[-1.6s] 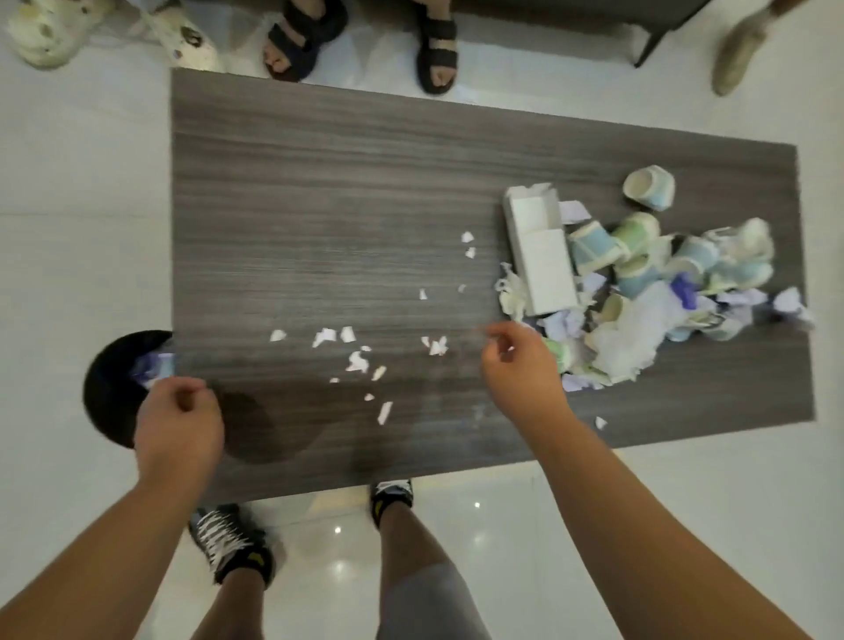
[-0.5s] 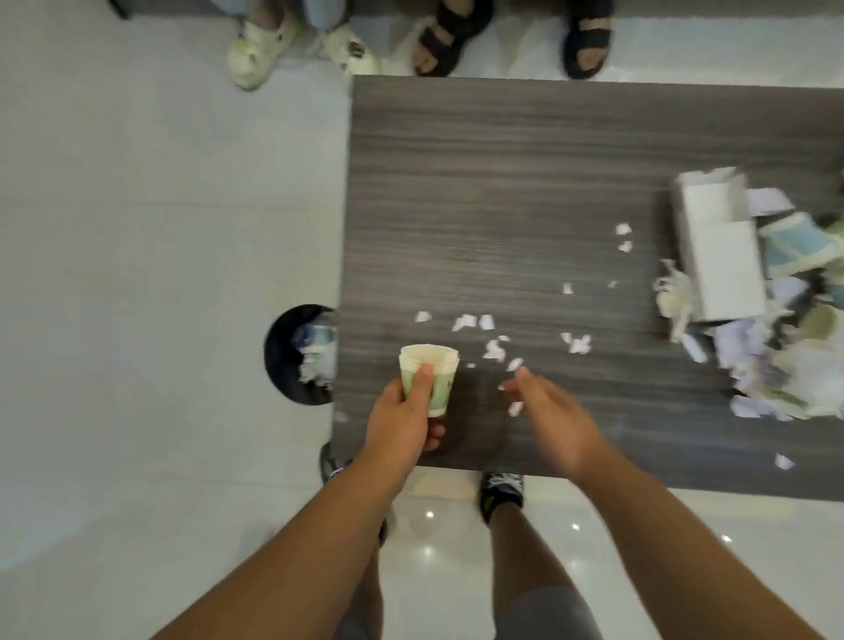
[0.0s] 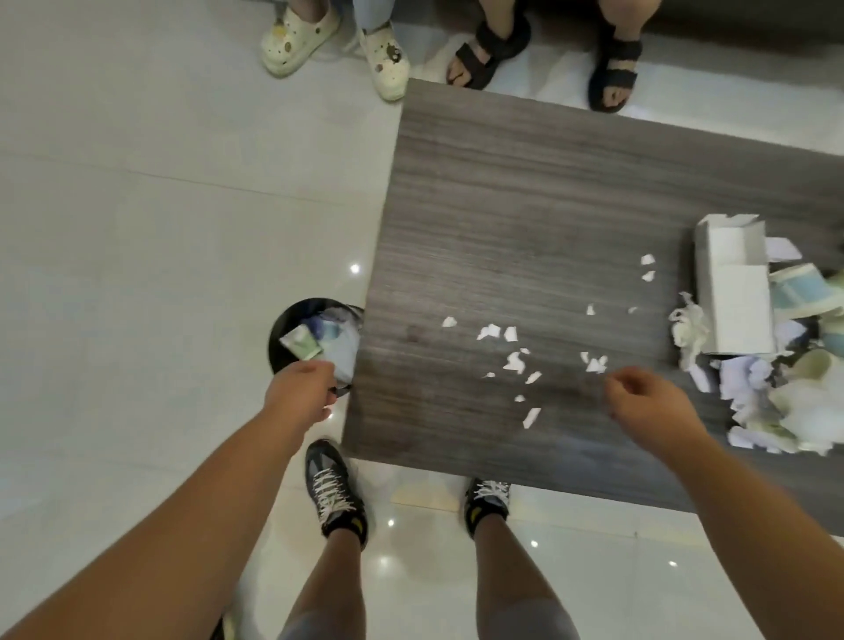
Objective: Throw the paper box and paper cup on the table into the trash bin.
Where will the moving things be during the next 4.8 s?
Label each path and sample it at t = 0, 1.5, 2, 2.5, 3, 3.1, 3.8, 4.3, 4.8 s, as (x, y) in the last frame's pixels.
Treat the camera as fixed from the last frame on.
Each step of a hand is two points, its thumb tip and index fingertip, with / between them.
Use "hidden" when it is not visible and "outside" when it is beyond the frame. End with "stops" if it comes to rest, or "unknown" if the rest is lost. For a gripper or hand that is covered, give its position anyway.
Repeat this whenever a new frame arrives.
white paper box: (735, 286) (578, 334) (367, 319) (299, 376) (330, 322) (335, 321) (333, 313) stops
blue paper cup: (802, 290) (802, 290) (802, 290) (802, 290) (802, 290) (802, 290) (802, 290) (802, 290) (788, 279)
left hand: (329, 369)/(333, 372) (559, 383)/(552, 344) (356, 371)/(347, 352) (286, 372)/(289, 384) (334, 312)/(329, 328) (337, 310)/(331, 323) (389, 377)/(396, 368) (516, 396)/(498, 389) (567, 383)/(571, 380)
right hand: (608, 383)/(602, 392) (552, 358)/(603, 313) (501, 355)/(518, 332) (523, 354)/(530, 339) (493, 360)/(494, 354) (487, 361)/(491, 358) (506, 376)/(500, 375) (833, 310)/outside (781, 295)/(812, 272)

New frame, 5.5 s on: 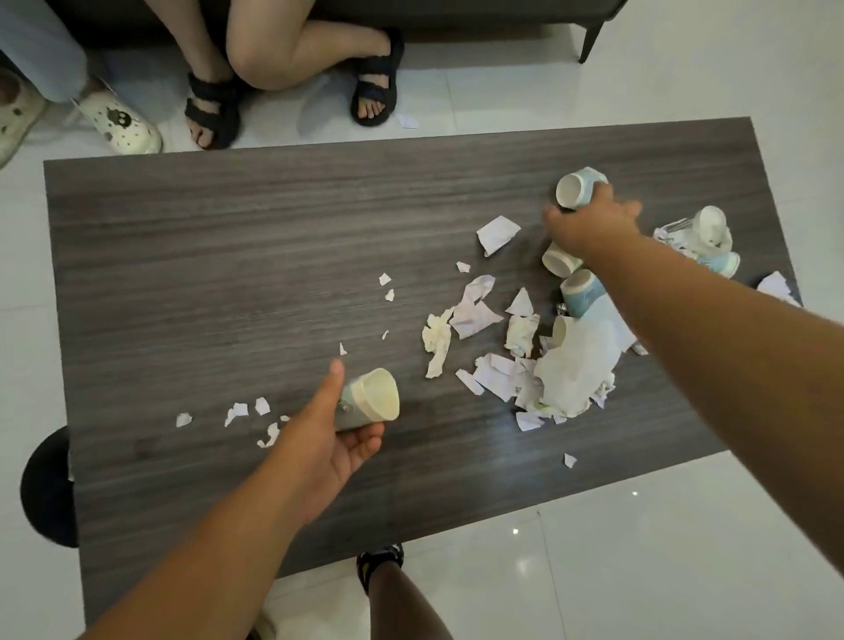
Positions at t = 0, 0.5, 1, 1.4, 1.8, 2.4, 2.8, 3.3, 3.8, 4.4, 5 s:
blue paper cup: (365, 400) (350, 386) (195, 461) outside outside hidden hidden hidden hidden hidden hidden
green paper cup: (564, 256) (485, 266) (268, 400) (203, 417) (113, 472) (22, 508) (82, 496) stops
paper cup with white and purple wrapper: (584, 340) (584, 340) (584, 340) (584, 340) (584, 340) (584, 340) (584, 340) (583, 325) (599, 319) (202, 405) (23, 476)
left hand: (343, 364)/(372, 392) (317, 348)/(365, 380) (160, 414)/(251, 423) outside/(22, 512) outside/(44, 511) outside/(10, 543) (195, 492)/(195, 500) (280, 472)/(271, 467) (261, 465)/(260, 493) (181, 405)/(237, 401) (48, 479)/(61, 459)
right hand: (555, 211)/(597, 194) (472, 258)/(483, 259) (203, 431)/(242, 364) (123, 439)/(143, 386) (11, 504)/(26, 457) (153, 464)/(143, 462) (432, 376)/(435, 363) (533, 351)/(601, 336) (592, 343)/(608, 304) (198, 413)/(182, 379) outside

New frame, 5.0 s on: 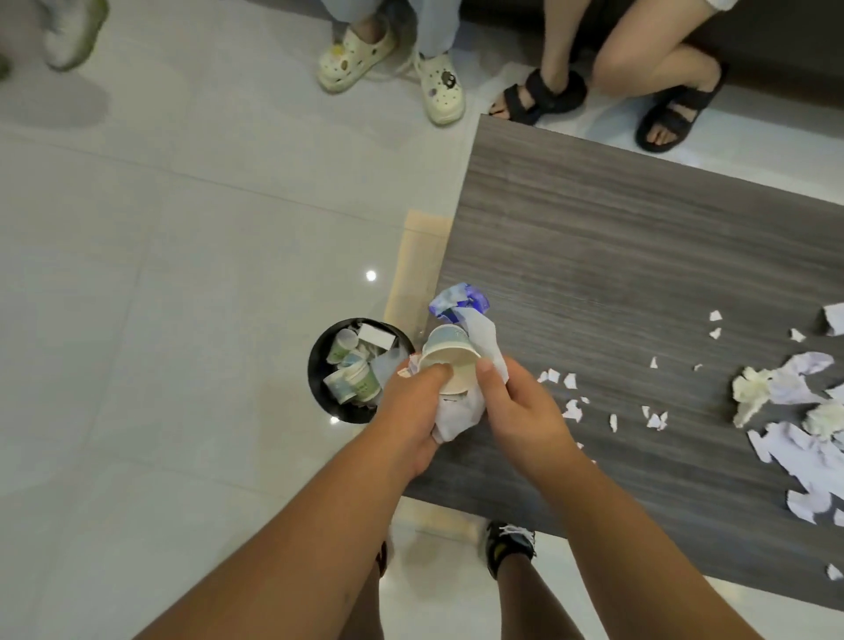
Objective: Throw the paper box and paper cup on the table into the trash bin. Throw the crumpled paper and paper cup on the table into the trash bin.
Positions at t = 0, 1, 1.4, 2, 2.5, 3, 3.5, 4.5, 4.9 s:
paper cup with white and purple wrapper: (456, 363) (359, 349) hidden hidden hidden hidden hidden hidden hidden
left hand: (450, 371)/(453, 358) (371, 356)/(355, 351) unknown
right hand: (480, 357)/(457, 362) (363, 354)/(360, 346) (404, 334)/(393, 334) (526, 383)/(508, 384) outside outside outside outside outside

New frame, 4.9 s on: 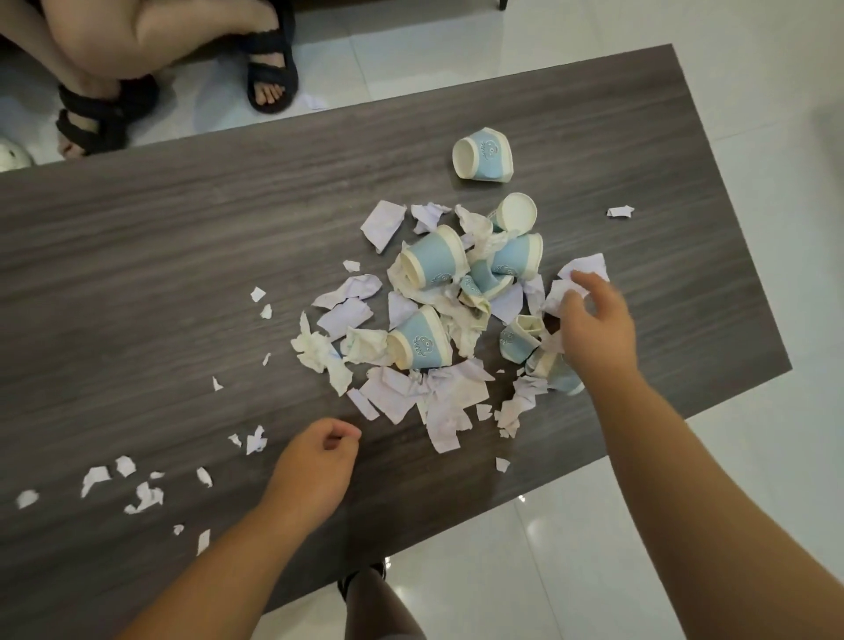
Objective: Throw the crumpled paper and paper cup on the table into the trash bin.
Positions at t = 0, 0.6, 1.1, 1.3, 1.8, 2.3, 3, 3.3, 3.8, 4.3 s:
crushed blue paper cups: (541, 350) (489, 331) (529, 309) (477, 345) outside outside outside outside outside outside
crumpled lavender paper: (578, 281) (547, 292) (559, 237) (504, 238) outside outside outside outside hidden hidden
left hand: (347, 440)/(362, 437) (310, 467)/(327, 464) (264, 480)/(281, 485) (228, 489)/(244, 493) outside outside outside outside outside outside
right hand: (576, 296)/(571, 275) (460, 341)/(503, 309) (521, 311)/(520, 314) (456, 340)/(474, 345) outside outside outside outside outside outside

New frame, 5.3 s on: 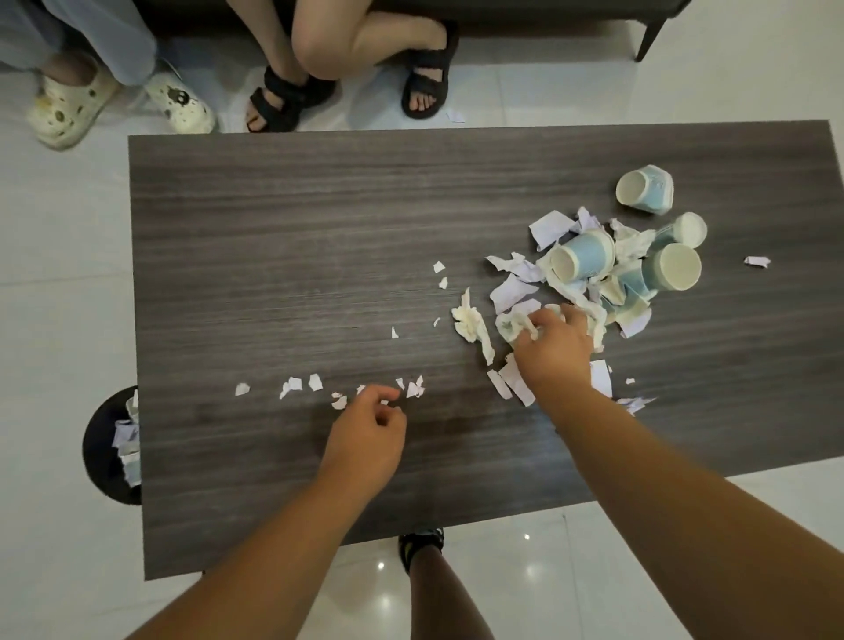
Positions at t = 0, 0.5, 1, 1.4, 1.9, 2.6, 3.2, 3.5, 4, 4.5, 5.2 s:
blue paper cup with crumpled tissue: (534, 321) (387, 357) (171, 452) (88, 463) (111, 422) stops
blue paper cup: (582, 257) (582, 257) (582, 257) (582, 257) (582, 257) (582, 257) (570, 254) (471, 332) (472, 375) (473, 367) (445, 367)
left hand: (391, 409)/(401, 394) (351, 337)/(389, 340) (134, 427)/(191, 432) (63, 445)/(81, 465) (89, 477)/(110, 479) (331, 423)/(335, 433) (343, 399)/(349, 419) (473, 294)/(500, 315) (479, 349)/(484, 350) (480, 341)/(484, 346) (435, 326)/(456, 338)
right hand: (528, 337)/(529, 323) (367, 369)/(356, 327) (145, 468)/(130, 422) (168, 424)/(155, 409) (211, 432)/(185, 428) (606, 272)/(622, 251) (556, 259)/(581, 228) (459, 358)/(472, 291) (504, 366)/(487, 340) (520, 367)/(485, 355) (606, 294)/(625, 270)

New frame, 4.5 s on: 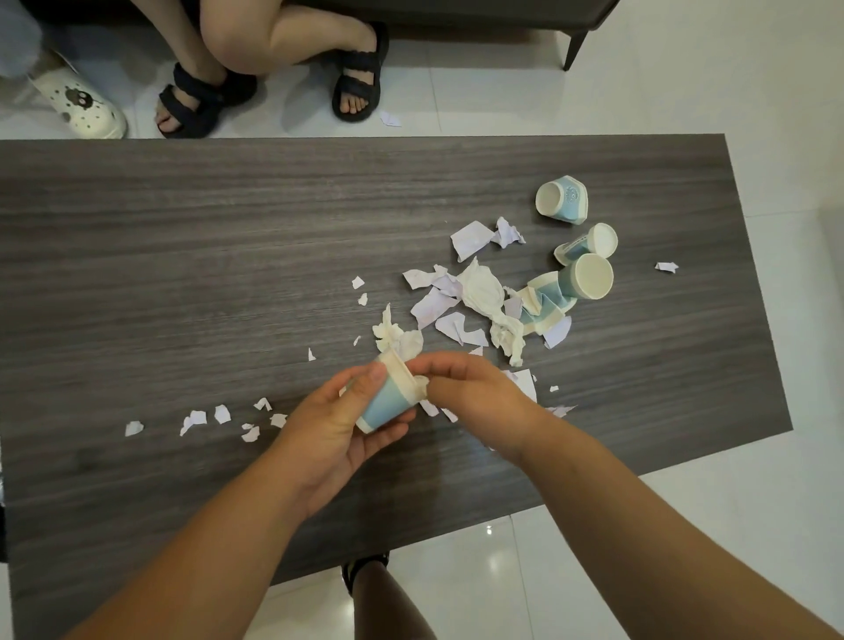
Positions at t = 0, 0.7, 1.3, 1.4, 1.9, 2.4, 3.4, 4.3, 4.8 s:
blue paper cup: (384, 393) (348, 399) (337, 421) (336, 422) (264, 442) outside (1, 496) hidden hidden
flattened blue paper cup: (545, 300) (531, 293) (533, 341) (530, 341) (481, 330) (26, 482) outside (69, 464) hidden
left hand: (384, 368)/(397, 369) (326, 359)/(365, 363) (342, 409)/(364, 399) (345, 410)/(362, 403) (275, 428)/(289, 403) outside (14, 494)/(27, 486) (67, 468)/(44, 467) (73, 427)/(78, 436)
right hand: (427, 393)/(394, 380) (524, 307)/(543, 281) (532, 324)/(529, 319) (533, 339)/(524, 322) (466, 308)/(483, 282) (32, 455)/(35, 435) outside (154, 401)/(123, 389) (464, 300)/(459, 283)

